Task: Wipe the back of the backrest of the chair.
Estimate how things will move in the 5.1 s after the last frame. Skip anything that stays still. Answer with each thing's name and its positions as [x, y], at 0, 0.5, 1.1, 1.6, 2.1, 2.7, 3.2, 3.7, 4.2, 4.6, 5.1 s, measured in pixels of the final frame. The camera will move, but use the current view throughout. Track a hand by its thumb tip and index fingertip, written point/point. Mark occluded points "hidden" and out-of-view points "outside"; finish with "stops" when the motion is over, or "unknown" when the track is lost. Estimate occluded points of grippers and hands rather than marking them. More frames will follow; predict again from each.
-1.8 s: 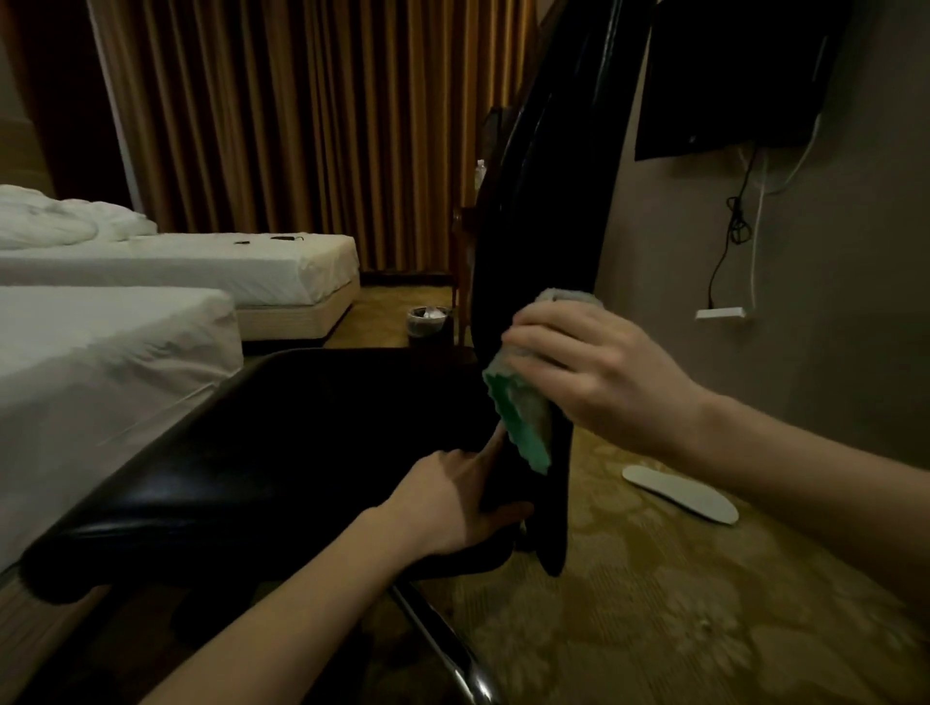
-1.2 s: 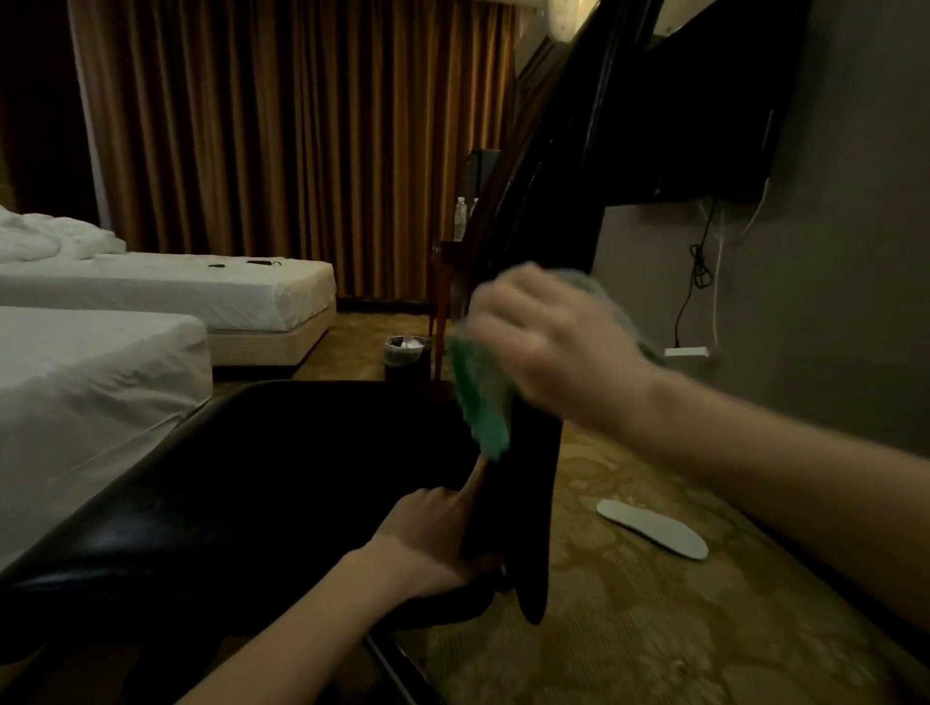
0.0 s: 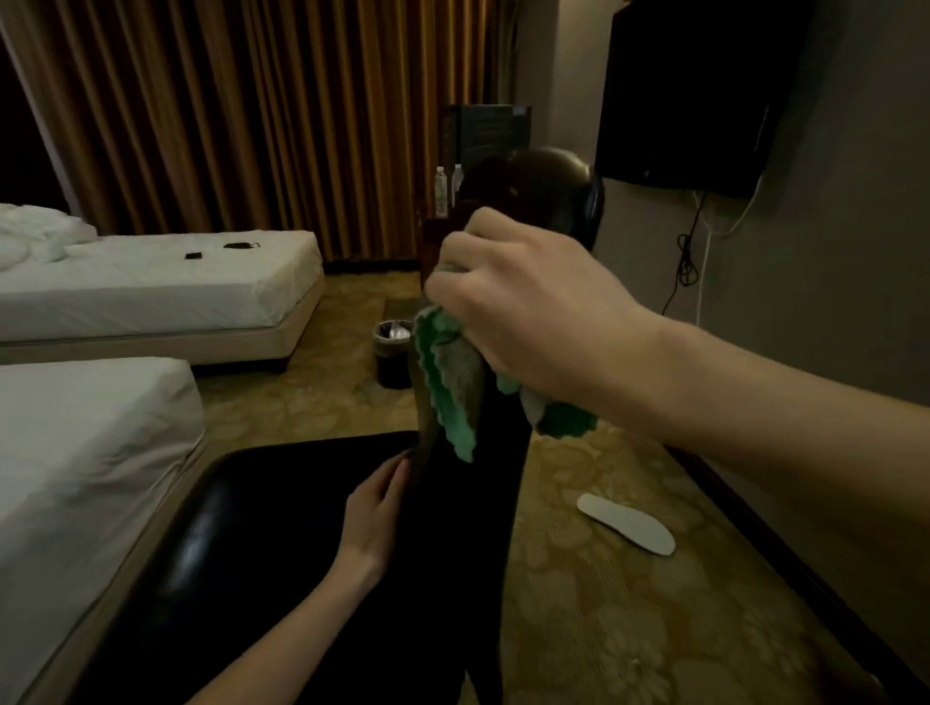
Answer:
green and grey cleaning rag: [458, 375] [549, 303] [541, 255] [521, 167] [497, 160] [509, 151] [459, 171] [464, 167] [525, 141] [549, 138] [518, 230]
black leather swivel chair: [443, 494] [447, 430] [432, 419] [429, 381] [445, 395] [438, 396] [432, 406] [429, 406] [427, 439] [425, 481] [411, 524]
left hand: [409, 465]/[422, 454] [484, 344]/[465, 339] [590, 332]/[480, 302] [562, 259]/[473, 230] [474, 177]/[480, 193] [487, 160]/[476, 213] [492, 167]/[471, 220] [498, 164]/[479, 215] [499, 186]/[481, 222] [464, 329]/[468, 322] [435, 483]/[415, 420]
right hand: [446, 312]/[429, 287] [507, 248]/[476, 231] [530, 217]/[499, 216] [514, 139]/[498, 128] [496, 137]/[487, 129] [503, 139]/[484, 139] [458, 146]/[445, 151] [466, 140]/[453, 153] [551, 145]/[517, 137] [612, 154]/[556, 143] [592, 190]/[538, 221]

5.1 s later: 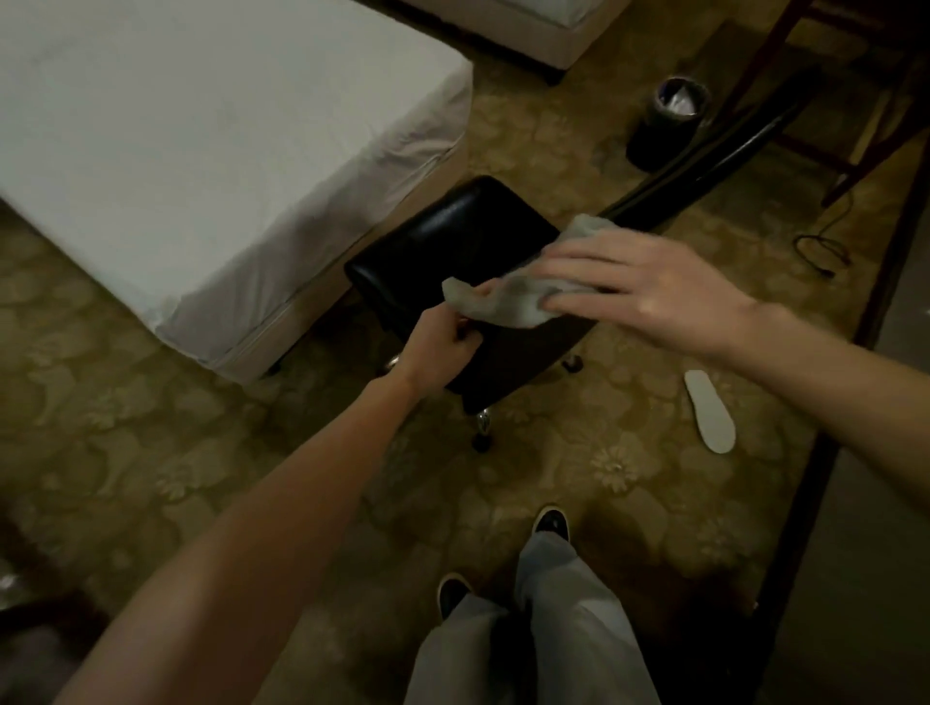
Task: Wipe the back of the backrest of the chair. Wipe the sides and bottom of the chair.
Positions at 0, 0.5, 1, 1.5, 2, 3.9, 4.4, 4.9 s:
green and grey cleaning rag: [520, 291] [504, 297] [486, 290] [470, 297] [512, 244] hidden hidden [545, 290]
black leather swivel chair: [516, 313] [520, 319] [509, 288] [490, 283] [510, 291] [482, 259] [474, 254] [472, 232]
left hand: [473, 334]/[489, 301] [461, 348]/[472, 306] [384, 342]/[401, 291] [384, 297]/[393, 292] [369, 287]/[376, 269] [300, 244]/[322, 251] [330, 279]/[310, 250] [362, 309]/[349, 291]
right hand: [575, 289]/[543, 285] [548, 277]/[525, 279] [471, 309]/[439, 293] [465, 315]/[434, 305] [527, 233]/[509, 203] unknown

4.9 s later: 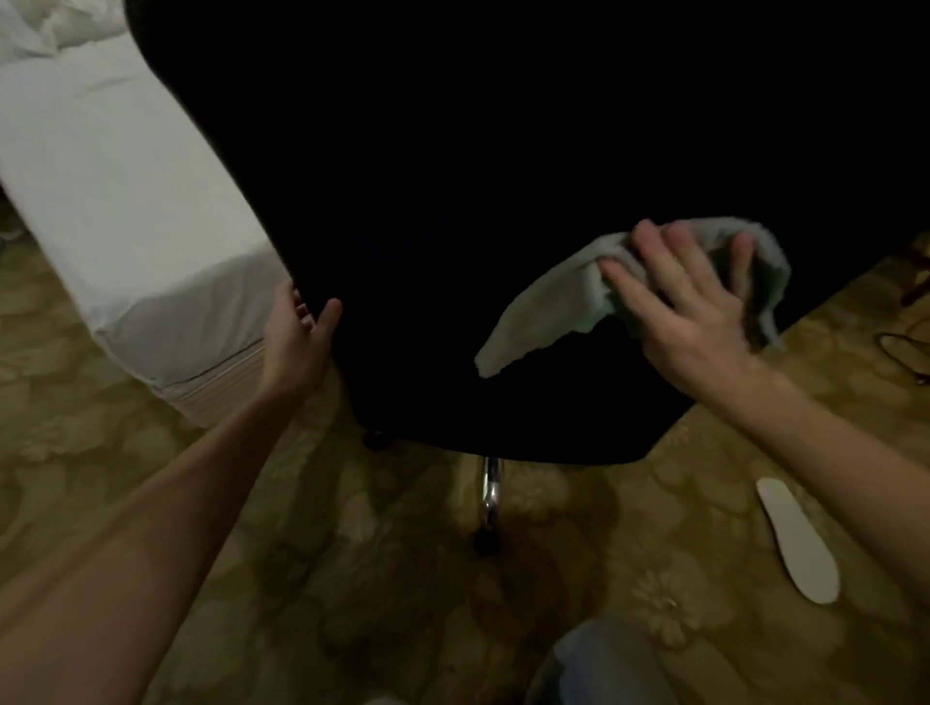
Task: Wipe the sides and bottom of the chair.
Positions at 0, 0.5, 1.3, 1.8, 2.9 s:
green and grey cleaning rag: [610, 283] [628, 312] outside outside outside
black leather swivel chair: [501, 218] [522, 228] [560, 283] [591, 265] [615, 143]
left hand: [333, 305]/[320, 279] [330, 299]/[316, 283] [380, 303]/[348, 287] [270, 105]/[191, 65] [724, 94]/[653, 14]
right hand: [627, 284]/[614, 247] [643, 300]/[627, 268] outside outside outside/[922, 91]

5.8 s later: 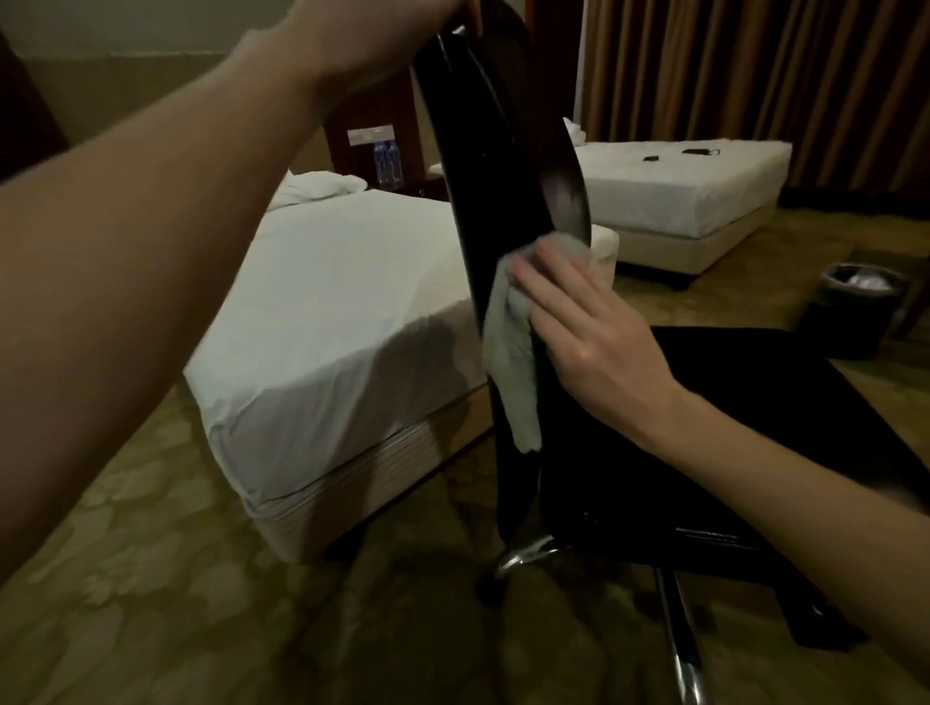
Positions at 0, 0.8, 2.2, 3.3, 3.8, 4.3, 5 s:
green and grey cleaning rag: [516, 327] [505, 255] [503, 359] [535, 382] [504, 393] [516, 382] [576, 427]
black leather swivel chair: hidden [553, 369] [526, 355] [555, 356] [548, 366] [544, 362] [573, 380]
right hand: [541, 310]/[521, 264] [548, 222]/[496, 160] [507, 400]/[478, 362] [552, 383]/[542, 355] [523, 415]/[511, 403] [516, 415]/[500, 396] [584, 444]/[578, 431]

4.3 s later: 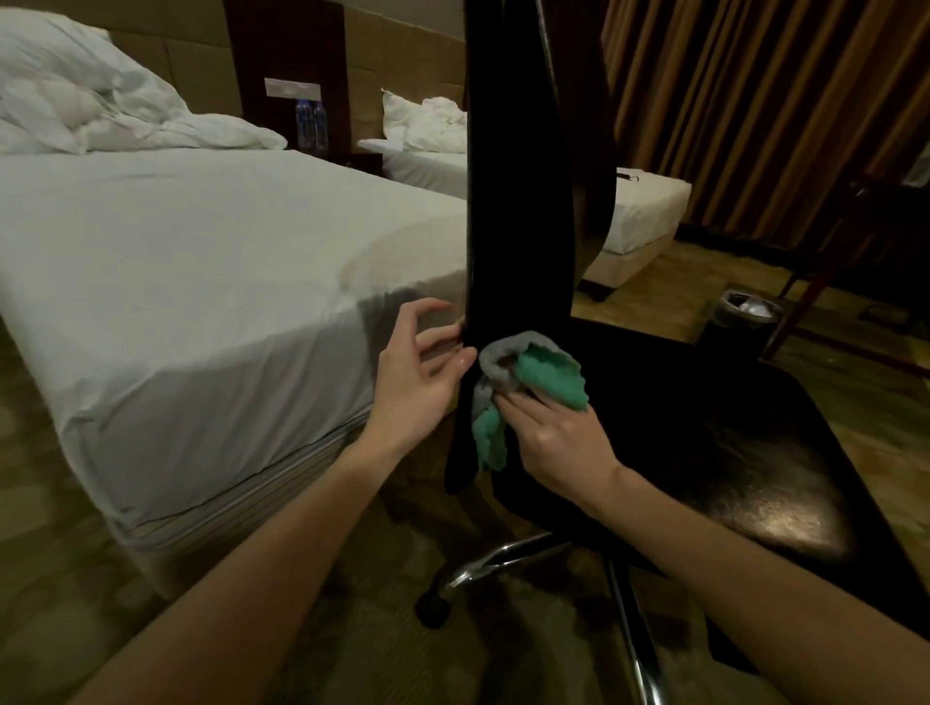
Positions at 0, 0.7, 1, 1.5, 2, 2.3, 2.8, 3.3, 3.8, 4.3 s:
green and grey cleaning rag: [523, 378] [573, 433] [540, 431] [508, 421] [503, 385] [487, 364] [612, 489] [771, 475] [799, 562] [766, 468]
black leather swivel chair: [581, 356] [575, 373] [567, 369] [559, 363] [564, 358] [563, 362] [566, 367] [587, 381] [601, 394] [610, 397]
left hand: [468, 353]/[451, 310] [468, 435]/[459, 392] [468, 438]/[463, 396] [455, 437]/[460, 414] [463, 431]/[462, 417] [459, 435]/[465, 419] [476, 483]/[459, 447] [636, 485]/[615, 458] [746, 593]/[691, 555] [707, 564]/[642, 525]
right hand: [521, 418]/[502, 394] [583, 451]/[572, 437] [553, 425]/[543, 409] [524, 412]/[526, 389] [535, 413]/[520, 404] [510, 379]/[495, 367] [644, 494]/[616, 475] [817, 500]/[799, 474] [872, 610]/[822, 560] [799, 477]/[773, 461]

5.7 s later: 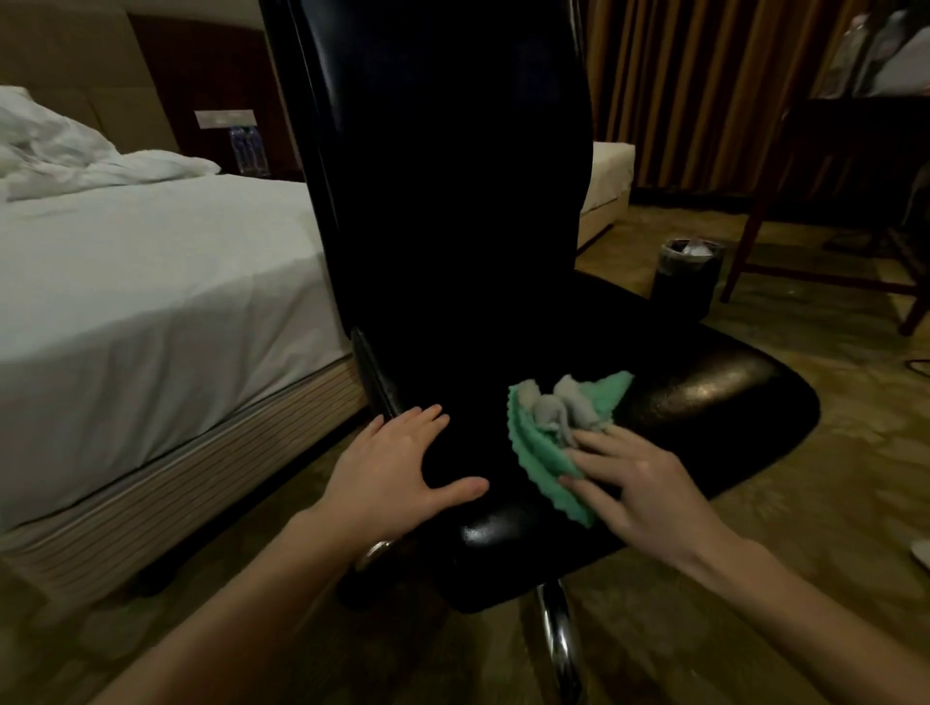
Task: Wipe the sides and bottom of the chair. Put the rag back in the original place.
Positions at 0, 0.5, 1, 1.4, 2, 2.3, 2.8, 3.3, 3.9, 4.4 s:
green and grey cleaning rag: [559, 429] [526, 417] [563, 382] [604, 385] [634, 362] [653, 322] outside hidden hidden hidden
black leather swivel chair: [487, 327] [515, 307] [545, 313] [521, 313] [521, 313] [521, 313] [521, 313] [521, 313] hidden hidden
left hand: [485, 485]/[451, 404] [402, 450]/[420, 398] [481, 412]/[484, 376] [577, 389]/[573, 352] [619, 372]/[630, 346] [640, 328]/[640, 315] outside unknown
right hand: [571, 475]/[556, 452] [565, 452]/[557, 428] [607, 387]/[602, 366] [614, 395]/[613, 371] [634, 368]/[640, 330] [652, 315]/[660, 291] outside unknown

